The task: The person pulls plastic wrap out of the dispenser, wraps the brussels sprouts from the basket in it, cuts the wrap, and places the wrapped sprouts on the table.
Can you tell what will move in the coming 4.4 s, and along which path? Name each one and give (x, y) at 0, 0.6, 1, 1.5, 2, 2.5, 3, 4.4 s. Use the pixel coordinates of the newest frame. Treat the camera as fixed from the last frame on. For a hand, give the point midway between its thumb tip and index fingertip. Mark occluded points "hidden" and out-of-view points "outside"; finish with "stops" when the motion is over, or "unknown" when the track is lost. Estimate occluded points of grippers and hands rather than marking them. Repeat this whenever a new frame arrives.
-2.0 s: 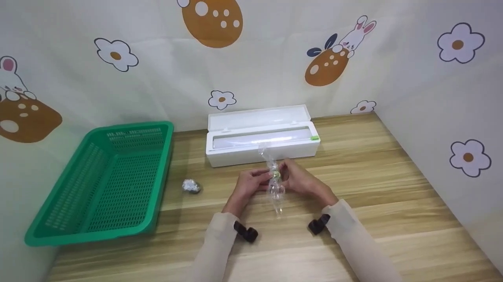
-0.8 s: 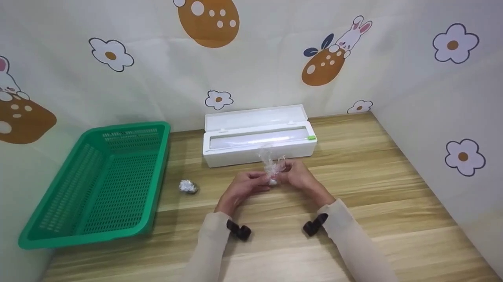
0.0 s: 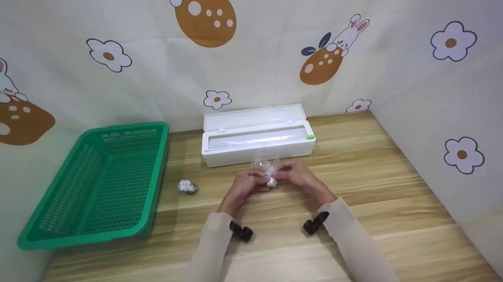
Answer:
right hand: (269, 176) (272, 176) (272, 179) (272, 184) stops

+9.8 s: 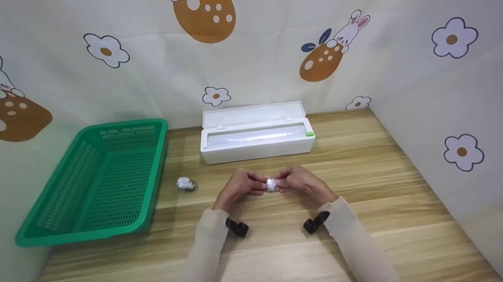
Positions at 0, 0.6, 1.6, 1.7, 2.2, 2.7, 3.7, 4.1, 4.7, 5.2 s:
plastic-wrapped brussels sprout: (271, 185) (272, 185) (272, 186) (270, 186) (270, 186) (270, 186) (267, 177) (265, 179) (260, 179) (235, 182)
left hand: (263, 186) (266, 184) (265, 184) (265, 184) (264, 183) (265, 184) (262, 176) (260, 178) (255, 179) (226, 184)
right hand: (271, 184) (272, 182) (269, 185) (269, 185) (269, 185) (268, 186) (266, 177) (264, 176) (259, 179) (236, 184)

